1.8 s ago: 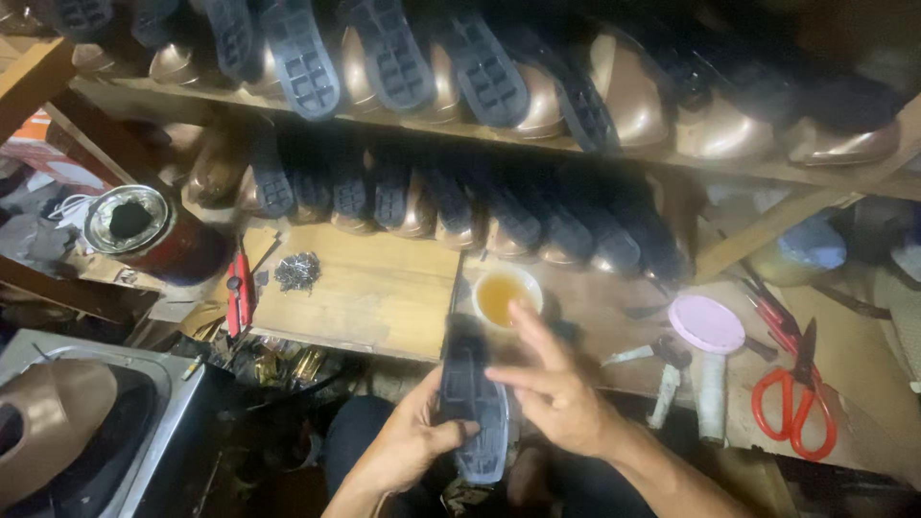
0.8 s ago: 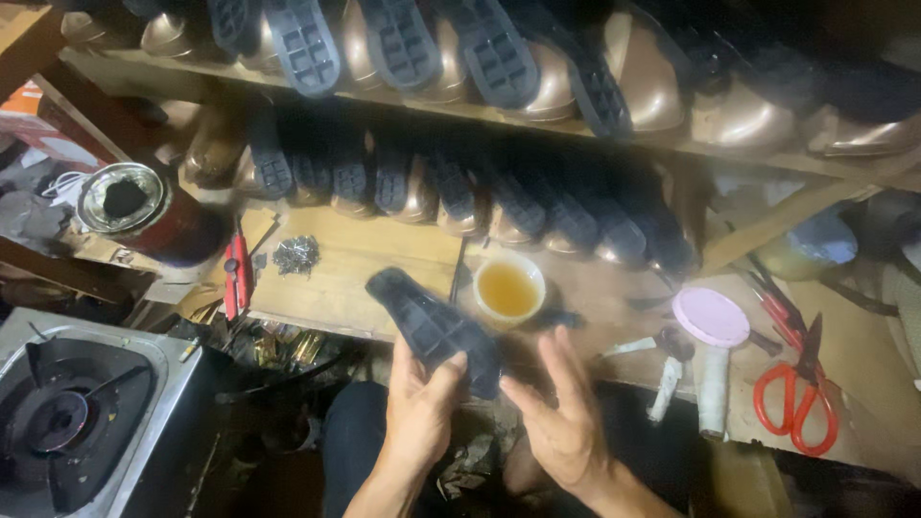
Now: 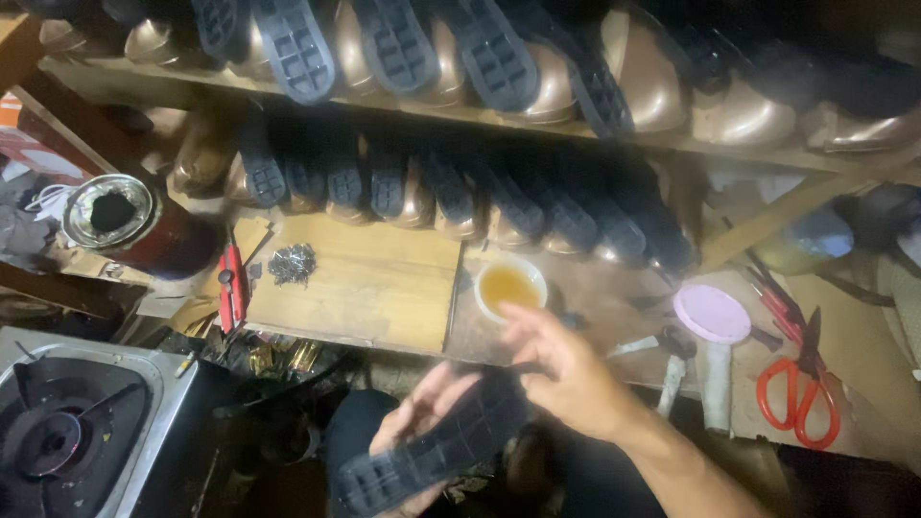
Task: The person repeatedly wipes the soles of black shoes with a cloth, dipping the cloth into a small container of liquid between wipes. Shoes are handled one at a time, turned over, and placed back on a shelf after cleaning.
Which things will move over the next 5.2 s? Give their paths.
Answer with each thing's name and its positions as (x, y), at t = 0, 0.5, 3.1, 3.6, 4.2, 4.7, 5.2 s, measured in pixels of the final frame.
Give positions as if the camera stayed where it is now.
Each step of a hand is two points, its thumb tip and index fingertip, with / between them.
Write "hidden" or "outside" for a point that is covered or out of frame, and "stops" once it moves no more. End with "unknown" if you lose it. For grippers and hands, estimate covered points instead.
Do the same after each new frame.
black rubber shoe sole: (435, 443) (437, 421) (219, 110) stops
black rubber shoe sole: (260, 161) (260, 161) (262, 160) (254, 135) (420, 362) (455, 360) (486, 364)
left hand: (396, 399)/(450, 373) (348, 404)/(447, 361) (264, 143)/(241, 150) (260, 120)/(257, 101) (417, 340)/(427, 333) (456, 346)/(465, 340) (485, 354)/(499, 340)
right hand: (522, 387)/(504, 312) (504, 336)/(515, 301) unknown

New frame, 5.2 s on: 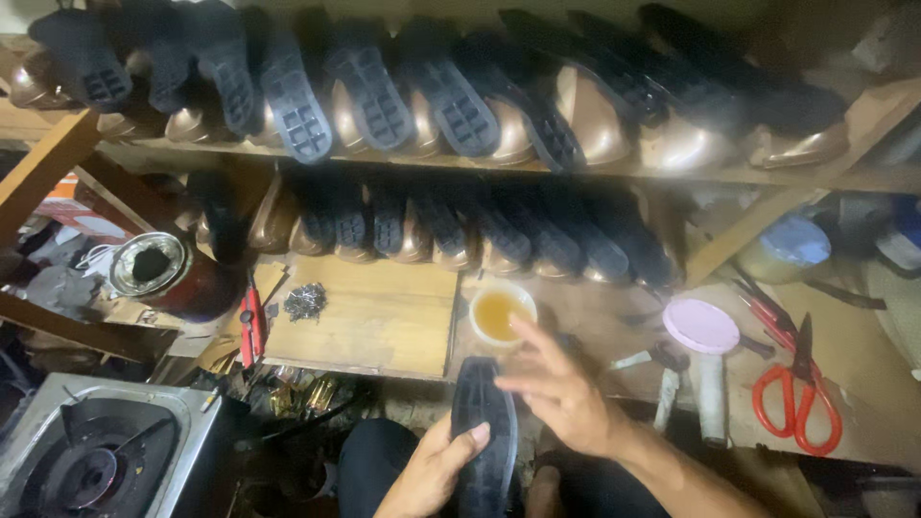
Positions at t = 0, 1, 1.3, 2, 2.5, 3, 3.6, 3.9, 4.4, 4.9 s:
black rubber shoe sole: (484, 439) (476, 434) (453, 411) (466, 402) (468, 392) (453, 374) (428, 354) (450, 423) (473, 407) (473, 425)
left hand: (479, 431)/(495, 414) (469, 407)/(482, 390) (442, 382)/(459, 379) (460, 414)/(468, 373) (467, 429)/(469, 361) (455, 397)/(451, 340) (460, 387)/(427, 336) (434, 416)/(447, 393) (470, 423)/(467, 373) (460, 422)/(459, 367)
right hand: (523, 400)/(496, 389) (514, 408)/(501, 387) (523, 365)/(514, 350) (525, 374)/(530, 371) (521, 429)/(506, 435) (530, 437)/(511, 442) (507, 422)/(503, 386) (541, 384)/(549, 313) (489, 345)/(496, 308) (514, 378)/(513, 367)

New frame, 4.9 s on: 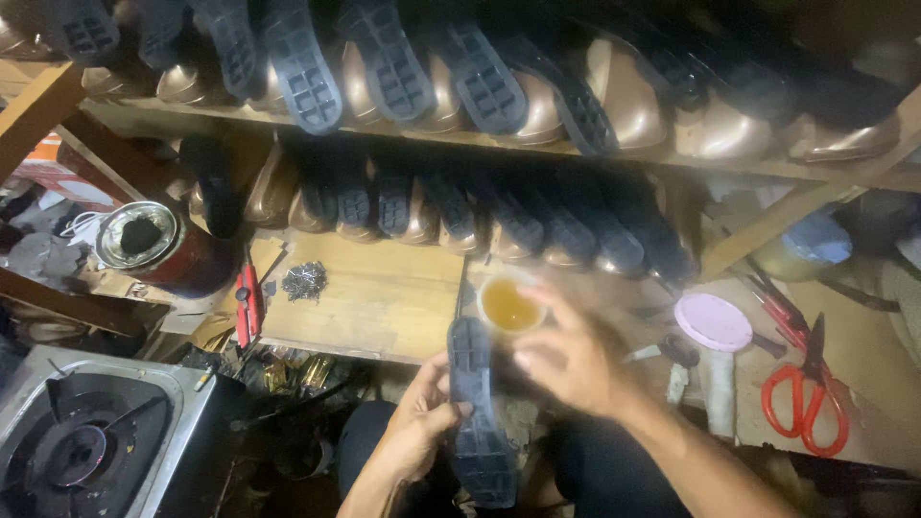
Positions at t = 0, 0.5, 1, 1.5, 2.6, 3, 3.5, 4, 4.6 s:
black rubber shoe sole: (479, 413) (495, 426) (489, 402) (465, 395) (467, 387) (451, 358) (426, 349) (443, 364) (447, 433)
left hand: (467, 410)/(467, 354) (486, 432)/(493, 361) (476, 406)/(484, 370) (462, 410)/(461, 367) (460, 426)/(463, 351) (459, 393)/(451, 336) (449, 378)/(427, 328) (465, 423)/(451, 365) (367, 411)/(454, 371)
right hand: (524, 367)/(523, 356) (539, 355)/(514, 340) (526, 389)/(503, 392) (518, 348)/(527, 341) (517, 404)/(489, 402) (518, 395)/(489, 392) (506, 413)/(483, 401) (506, 391)/(503, 323) (491, 330)/(497, 296)

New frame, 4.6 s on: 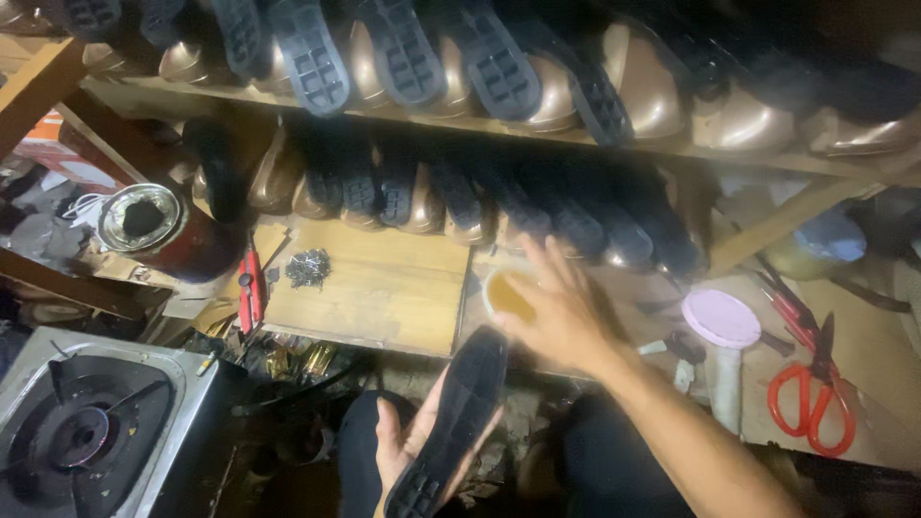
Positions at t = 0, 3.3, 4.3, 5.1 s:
black rubber shoe sole: (453, 424) (274, 170) hidden (265, 160)
black rubber shoe sole: (322, 173) (322, 173) (301, 192) hidden
black rubber shoe sole: (360, 178) (360, 178) (364, 197) hidden
black rubber shoe sole: (397, 186) (397, 186) hidden (376, 171)
left hand: (374, 401)/(461, 362) (296, 160)/(255, 133) (306, 195)/(278, 151) (416, 414)/(399, 375)
right hand: (500, 322)/(506, 288) (512, 424)/(515, 406) (365, 202)/(393, 142) (381, 186)/(392, 125)

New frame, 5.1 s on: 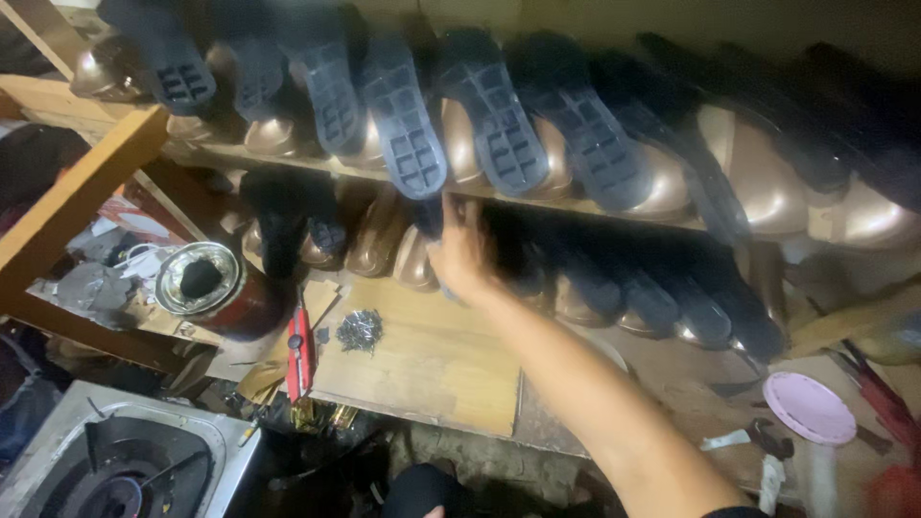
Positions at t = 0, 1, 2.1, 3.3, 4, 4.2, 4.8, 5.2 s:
black rubber shoe sole: hidden (438, 503) (489, 488) (493, 462) (491, 433) (518, 442) (529, 458) (501, 421)
black rubber shoe sole: hidden (454, 365) (480, 370) stops
black rubber shoe sole: (430, 230) (458, 316) stops
left hand: (454, 488)/(433, 441) (472, 493)/(455, 453) (487, 486)/(497, 446) (494, 465)/(495, 428) (494, 428)/(502, 413) (530, 475)/(530, 434) (540, 477)/(547, 427) (524, 442)/(518, 409)
right hand: (432, 244)/(449, 185) (466, 365)/(467, 314) (594, 449)/(593, 442) (567, 423)/(568, 370) outside/(565, 496) (577, 515)/(564, 461) (588, 495)/(567, 487) outside

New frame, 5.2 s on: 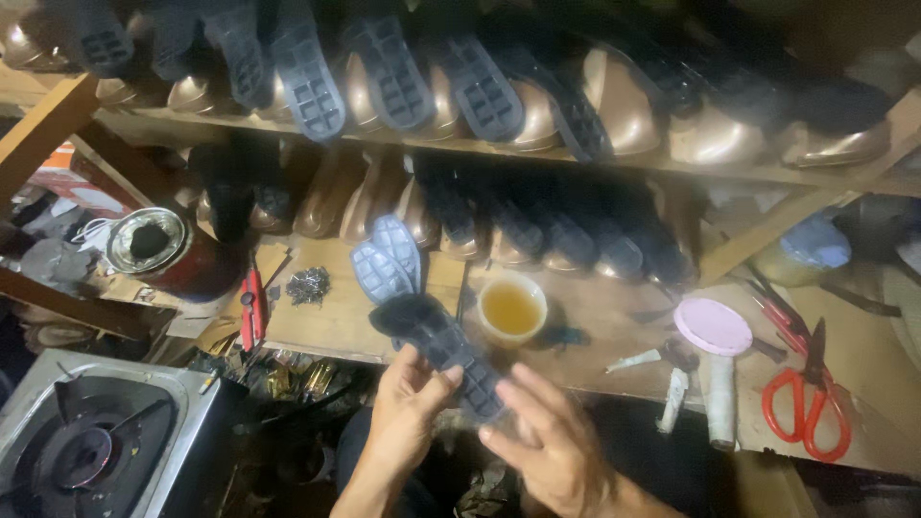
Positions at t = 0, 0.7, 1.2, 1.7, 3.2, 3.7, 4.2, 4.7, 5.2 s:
black rubber shoe sole: (440, 357) (482, 413) (466, 404) (483, 415) (459, 391) (486, 400) (461, 370) (437, 342) (432, 348)
left hand: (457, 371)/(453, 344) (448, 439)/(474, 401) (460, 415)/(464, 366) (468, 422)/(480, 363) (454, 422)/(453, 360) (462, 439)/(483, 361) (451, 421)/(457, 339) (454, 385)/(442, 320) (470, 395)/(443, 339)
right hand: (509, 430)/(486, 429) (520, 372)/(506, 301) (507, 345)/(516, 318) (506, 380)/(481, 363) (516, 344)/(526, 336) (518, 396)/(484, 374) (525, 406)/(495, 410) (519, 402)/(492, 392) (507, 397)/(506, 345)

